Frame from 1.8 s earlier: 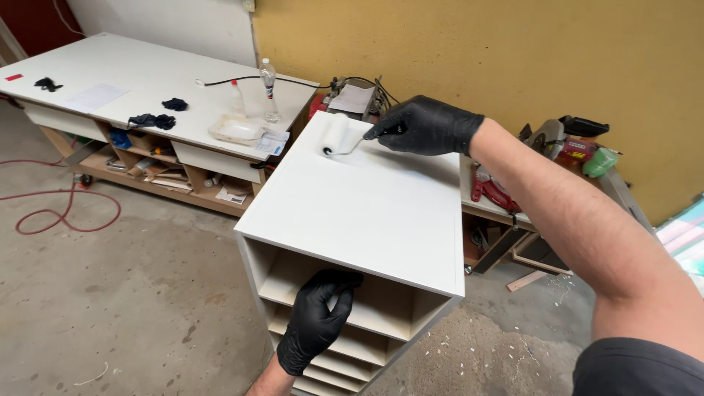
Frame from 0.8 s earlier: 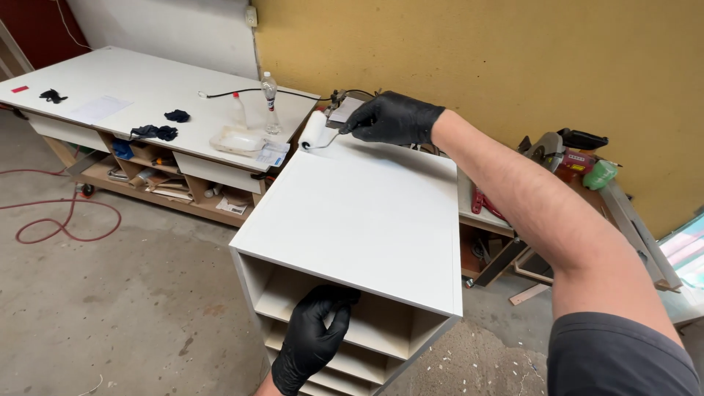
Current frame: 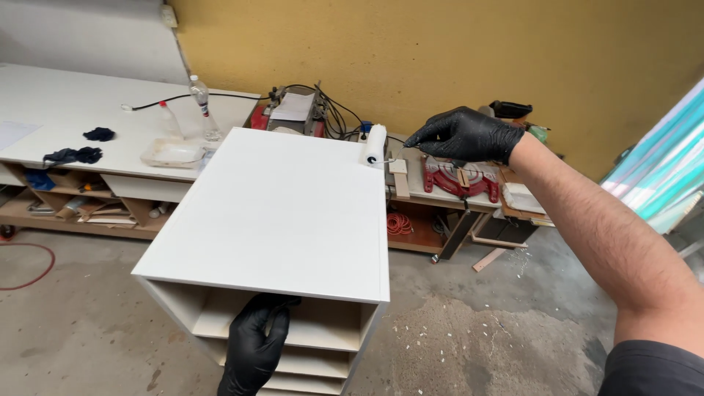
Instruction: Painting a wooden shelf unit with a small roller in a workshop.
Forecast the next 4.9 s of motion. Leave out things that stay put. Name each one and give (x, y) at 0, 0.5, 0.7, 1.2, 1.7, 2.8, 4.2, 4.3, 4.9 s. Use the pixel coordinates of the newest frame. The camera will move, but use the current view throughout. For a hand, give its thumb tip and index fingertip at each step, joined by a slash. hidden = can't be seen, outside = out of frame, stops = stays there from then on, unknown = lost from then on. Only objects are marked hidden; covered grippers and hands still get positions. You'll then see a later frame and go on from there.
small white paint roller: (375, 145) (231, 126) (293, 133) (385, 135) (378, 164) (214, 142) (104, 245) (94, 241) (336, 262)
left hand: (283, 311)/(294, 297) (291, 311)/(296, 318) (290, 312)/(296, 314) (280, 316)/(291, 301) (268, 341)/(282, 321) (266, 337)/(276, 324) (270, 348)/(279, 338) (272, 346)/(281, 336) (283, 322)/(298, 317)
right hand: (422, 148)/(407, 142) (283, 123)/(268, 127) (338, 136)/(328, 135) (421, 145)/(416, 144) (400, 193)/(394, 190) (245, 167)/(252, 173) (159, 282)/(125, 256) (156, 258)/(122, 244) (412, 275)/(381, 256)

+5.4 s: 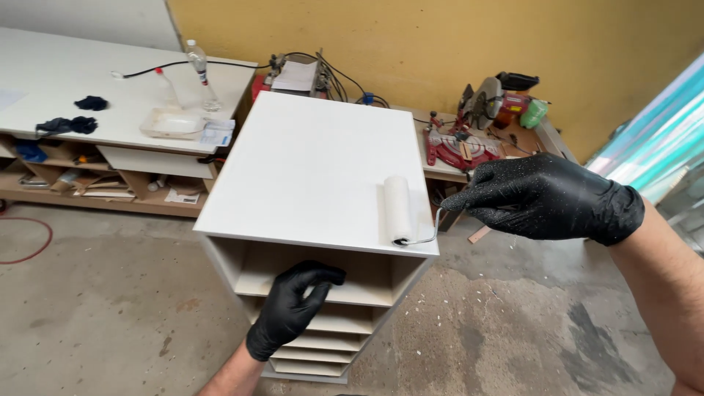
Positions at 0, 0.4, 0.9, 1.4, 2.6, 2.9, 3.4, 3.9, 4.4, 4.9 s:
small white paint roller: (398, 210) (208, 193) (425, 212) (363, 170) (384, 156) (241, 136) (418, 161) (359, 135) (317, 131) (418, 121)
right hand: (474, 220)/(441, 206) (289, 193)/(257, 189) (504, 219)/(470, 207) (427, 178)/(402, 170) (445, 165)/(425, 155) (305, 136)/(284, 135) (481, 169)/(457, 158) (414, 136)/(396, 130) (370, 129)/(354, 128) (473, 124)/(457, 115)

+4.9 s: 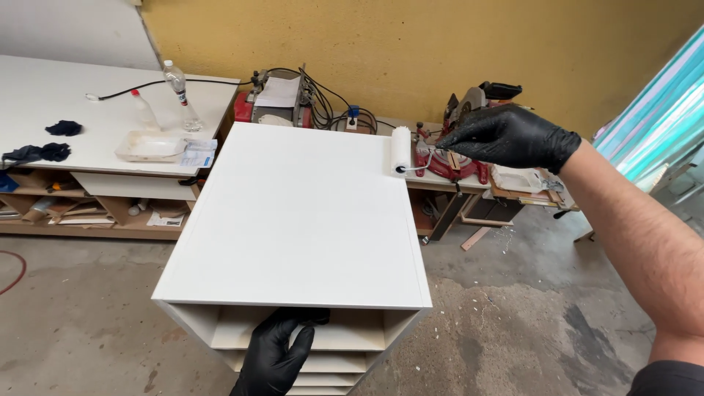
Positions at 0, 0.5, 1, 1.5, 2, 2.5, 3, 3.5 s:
small white paint roller: (400, 150) (231, 134) (410, 142) (292, 126) (360, 135) (461, 242) (473, 369) (507, 377)
left hand: (309, 329)/(323, 318) (318, 329)/(329, 321) (307, 328)/(322, 316) (321, 322)/(334, 313) (317, 320)/(324, 316) (308, 361)/(319, 343) outside outside
right hand: (458, 152)/(440, 142) (289, 128)/(275, 127) (467, 143)/(453, 133) (341, 123)/(330, 120) (409, 136)/(397, 131) (492, 271)/(481, 259) outside outside/(522, 394)

